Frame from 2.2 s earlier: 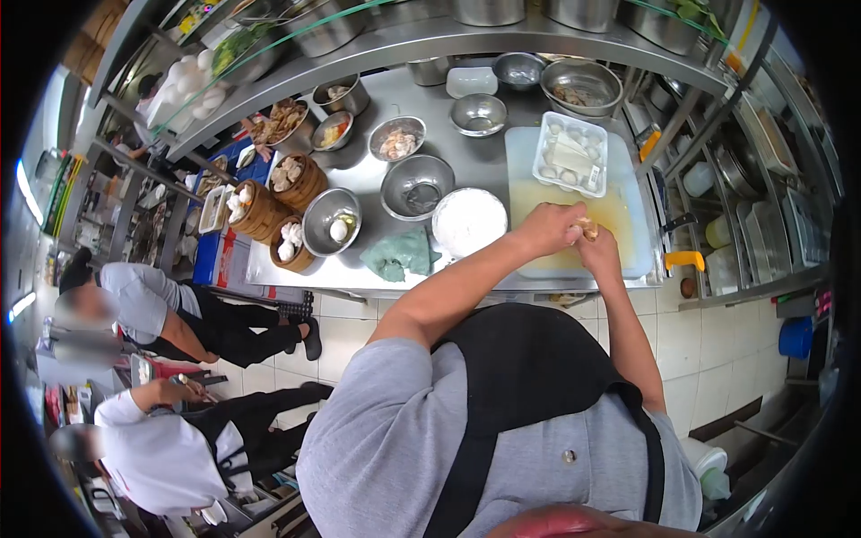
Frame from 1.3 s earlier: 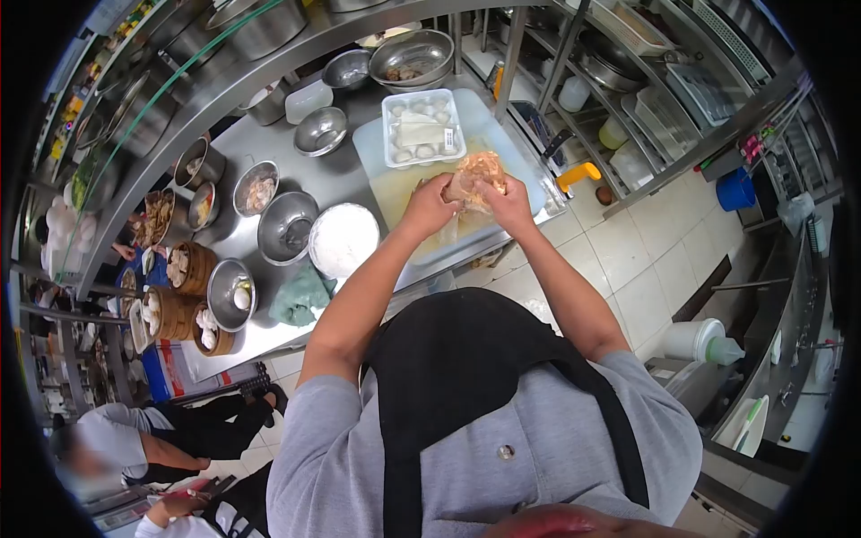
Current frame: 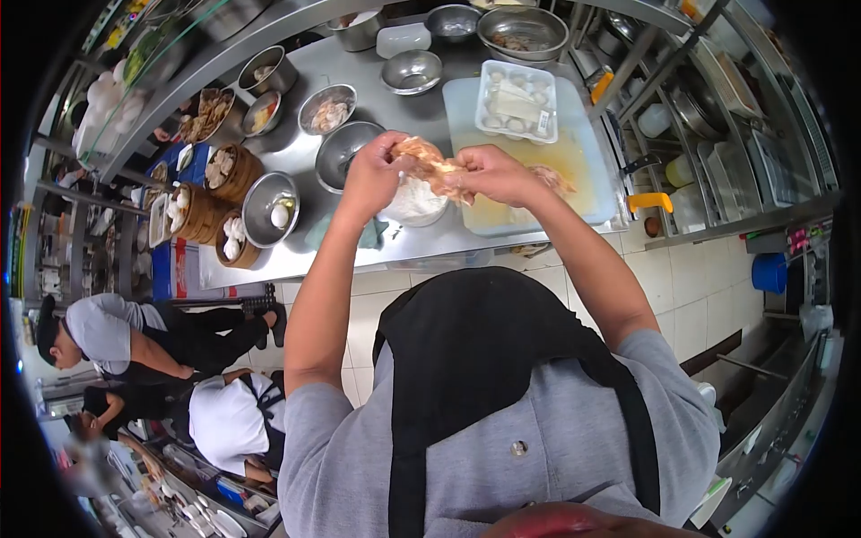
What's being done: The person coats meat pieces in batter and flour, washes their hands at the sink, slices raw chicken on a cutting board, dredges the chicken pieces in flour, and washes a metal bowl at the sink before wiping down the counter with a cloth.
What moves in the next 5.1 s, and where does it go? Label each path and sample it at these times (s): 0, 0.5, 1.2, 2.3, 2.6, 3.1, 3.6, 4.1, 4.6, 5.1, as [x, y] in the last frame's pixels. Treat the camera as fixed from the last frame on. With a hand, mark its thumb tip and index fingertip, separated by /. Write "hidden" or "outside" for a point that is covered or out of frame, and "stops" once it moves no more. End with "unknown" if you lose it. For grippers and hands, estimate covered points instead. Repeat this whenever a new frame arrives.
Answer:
raw chicken piece: [430, 167] [419, 202] [422, 203] [411, 187] [416, 188] [417, 186] [415, 188] [400, 179] [345, 158] [359, 161]
left hand: [414, 162]/[415, 147] [405, 184]/[398, 172] [417, 204]/[418, 201] [402, 169]/[405, 165] [406, 179]/[411, 172] [425, 200]/[423, 187] [417, 180]/[408, 173] [404, 164]/[397, 167] [348, 143]/[338, 139] [550, 193]/[553, 184]
right hand: [448, 182]/[452, 184] [432, 185]/[451, 185] [537, 173]/[547, 187] [575, 189]/[577, 192] [575, 187]/[577, 191] [576, 187]/[577, 191] [578, 188]/[579, 191] [578, 187]/[580, 191] [578, 189]/[581, 191] [573, 192]/[574, 176]

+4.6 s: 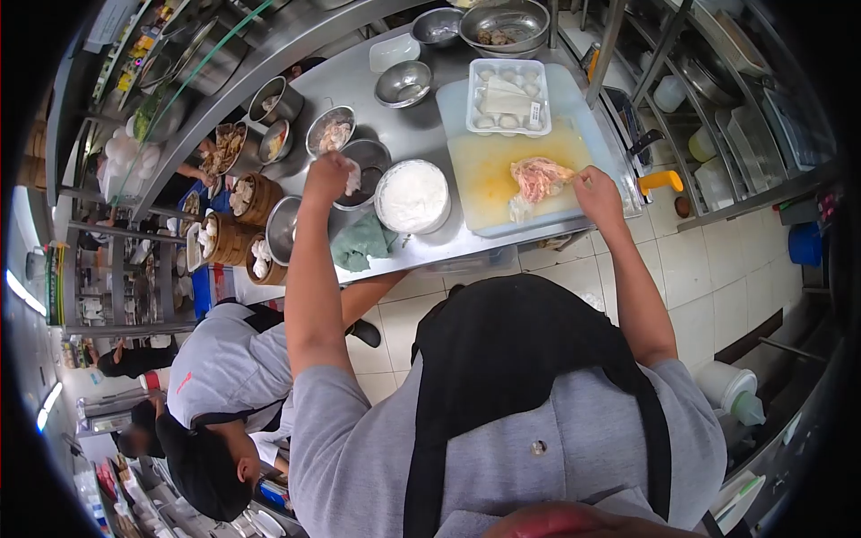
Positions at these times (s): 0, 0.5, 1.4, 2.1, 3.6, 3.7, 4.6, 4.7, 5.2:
raw chicken piece: [540, 178] [552, 174] [532, 135] [513, 143] [420, 192] [423, 193] [416, 195] [420, 194] [425, 192]
clear plastic bag: [545, 175] [561, 172] [540, 170] [524, 162] [533, 159] stops
left hand: [346, 164]/[338, 161] [544, 187]/[547, 177] [543, 129]/[535, 127] [517, 141]/[503, 139] [402, 191]/[409, 183] [406, 197]/[412, 190] [405, 181]/[411, 173] [407, 183]/[409, 181] [425, 206]/[429, 200]
right hand: [578, 179]/[582, 180] [573, 182]/[573, 165] [572, 152]/[577, 143] [518, 157]/[516, 152] [529, 188]/[531, 181] [539, 188]/[540, 180] [574, 176]/[577, 171] stops

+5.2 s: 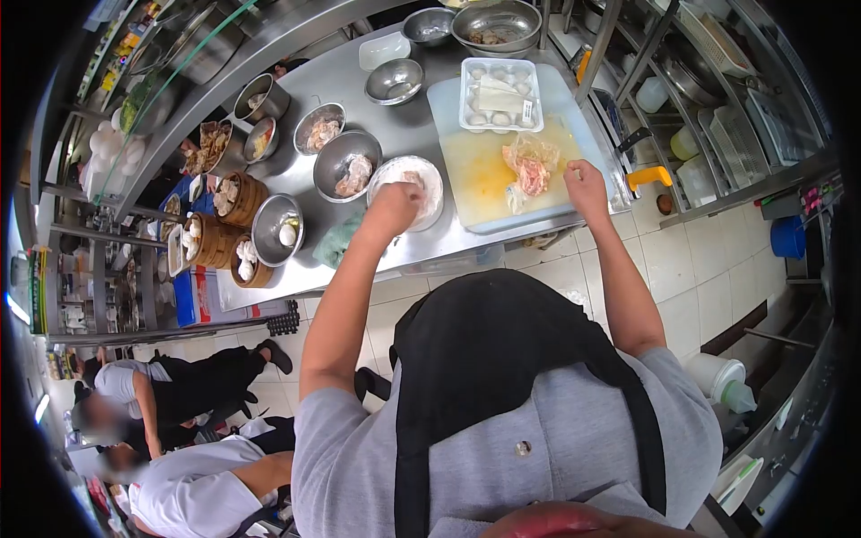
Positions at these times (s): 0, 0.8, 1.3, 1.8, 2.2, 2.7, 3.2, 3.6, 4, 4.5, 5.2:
raw chicken piece: [416, 190] [411, 189] [385, 178] [353, 176] stops
raw chicken piece: [533, 175] [533, 175] [533, 175] [533, 175] [531, 181] [515, 121] [414, 147] [391, 178] [415, 200] stops
clear plastic bag: [530, 153] [530, 153] [530, 153] [530, 153] [546, 164] [570, 135] hidden hidden hidden hidden hidden
left hand: [420, 201]/[423, 196] [406, 189]/[397, 178] [375, 176]/[367, 172] [416, 151]/[416, 135] [534, 173]/[529, 168] [517, 118]/[517, 110] [415, 136]/[415, 129] [387, 184]/[387, 166] [404, 204]/[405, 202] [410, 213]/[407, 210] [400, 188]/[402, 185]
right hand: [567, 170]/[569, 168] [571, 170]/[571, 169] [570, 170]/[571, 167] [564, 170]/[568, 164] [550, 165]/[552, 168] [584, 128]/[585, 136] [642, 55]/[645, 58] [559, 146]/[560, 143] [555, 159]/[556, 153] stops

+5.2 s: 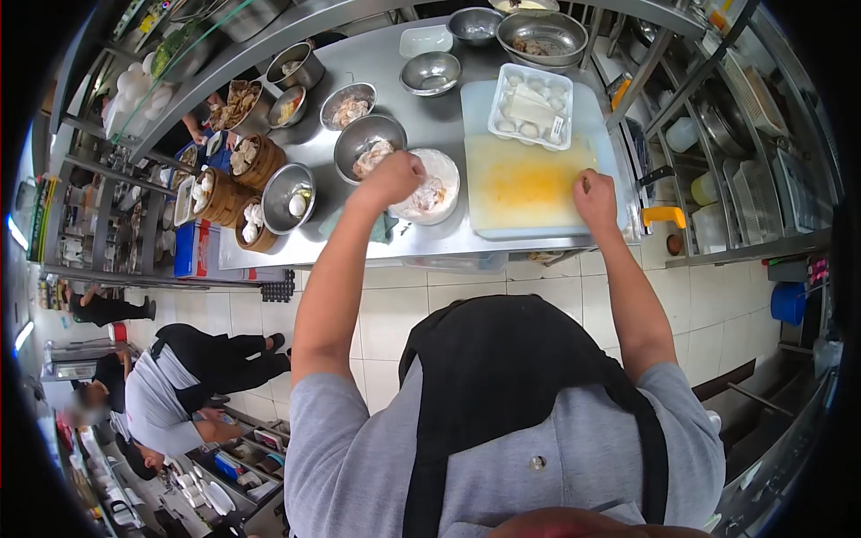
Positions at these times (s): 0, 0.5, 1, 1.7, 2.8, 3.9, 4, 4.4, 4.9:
raw chicken piece: [426, 194] [434, 191] [436, 189] [366, 148] hidden hidden hidden hidden hidden
steel mixing bowl: [370, 148] [370, 148] [370, 148] [369, 149] [329, 92] [336, 91] stops
left hand: [418, 180]/[420, 177] [417, 184]/[420, 181] [415, 193]/[417, 182] [343, 212]/[331, 195] [308, 303]/[306, 295] [340, 328]/[342, 327] [345, 356]/[350, 356] [344, 353]/[350, 351] [352, 364]/[358, 362]
right hand: [582, 179]/[581, 180] [581, 179]/[581, 179] [580, 179]/[580, 177] [390, 132]/[396, 131] [346, 100]/[362, 96] [452, 187]/[452, 191] [450, 185]/[450, 189] [442, 180]/[442, 184] [440, 173]/[442, 183]

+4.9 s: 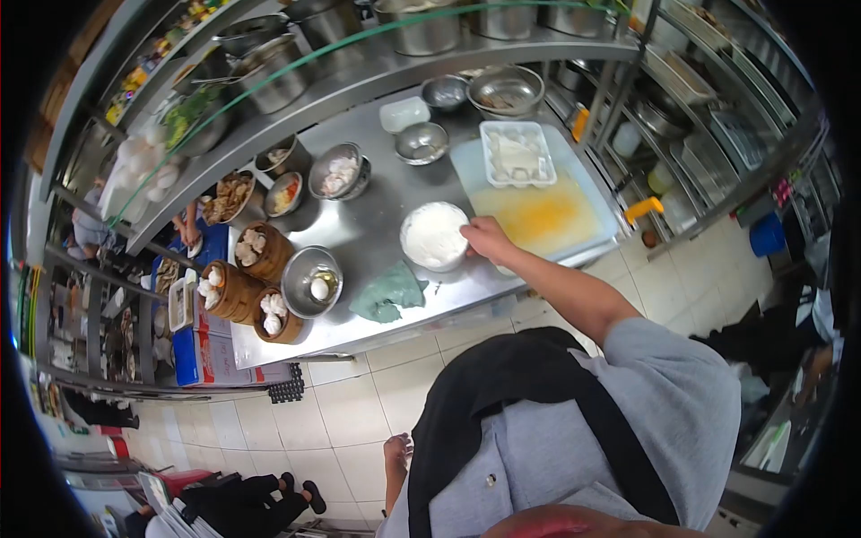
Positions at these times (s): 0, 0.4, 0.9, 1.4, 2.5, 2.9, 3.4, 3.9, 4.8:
white flour tub: [436, 235] [442, 230] [378, 253] [173, 372] [83, 355] [85, 358] hidden hidden hidden
steel mixing bowl: [312, 281] [312, 281] [312, 281] [312, 281] [312, 281] [312, 281] [312, 281] [322, 279] [661, 102]
left hand: [403, 436]/[407, 432] [386, 425]/[390, 420] [398, 445]/[398, 447] [392, 519]/[395, 517] [302, 523]/[302, 520] [312, 530]/[316, 529] [263, 504]/[265, 503] [311, 436]/[315, 432] [460, 353]/[453, 359]
right hand: [461, 228]/[463, 237] [471, 217]/[470, 225] [402, 224]/[391, 230] [166, 351]/[168, 357] [76, 346]/[79, 344] [80, 344]/[82, 340] [277, 419]/[283, 422] [337, 283]/[341, 282] [672, 122]/[675, 122]

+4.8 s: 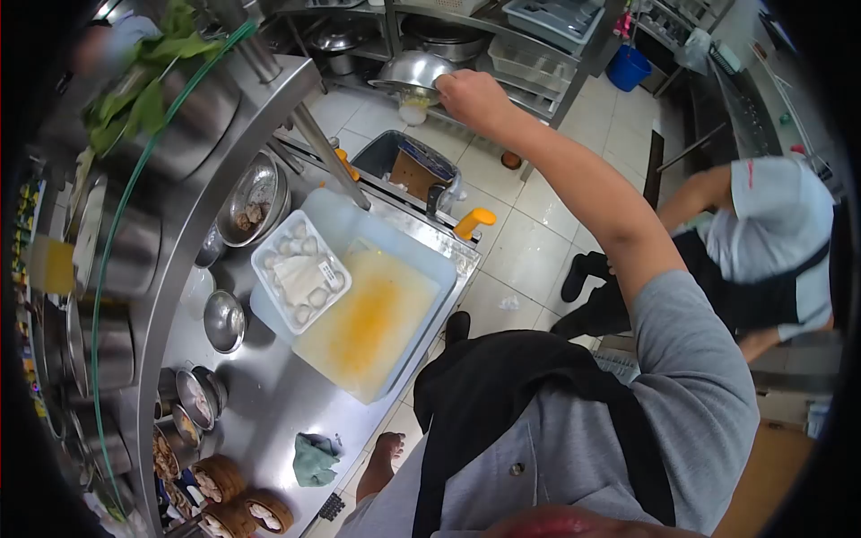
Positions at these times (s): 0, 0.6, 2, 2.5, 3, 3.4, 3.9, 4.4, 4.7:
steel mixing bowl: [414, 75] [549, 116] [738, 195] [738, 195] [738, 195] [738, 195] [740, 199] stops
left hand: [406, 434]/[407, 439] [471, 264]/[472, 270] [749, 138]/[748, 140] [757, 192]/[756, 192] [755, 202]/[753, 206] [761, 192]/[760, 200] [756, 193]/[755, 196] [745, 188]/[742, 190] [750, 189]/[748, 192]
right hand: [444, 93]/[449, 89] [566, 121]/[562, 121] [750, 202]/[749, 208] [765, 202]/[762, 200] [758, 195]/[755, 199] [755, 189]/[752, 194] [750, 201]/[747, 206] [752, 201]/[753, 203] [744, 197]/[742, 201]

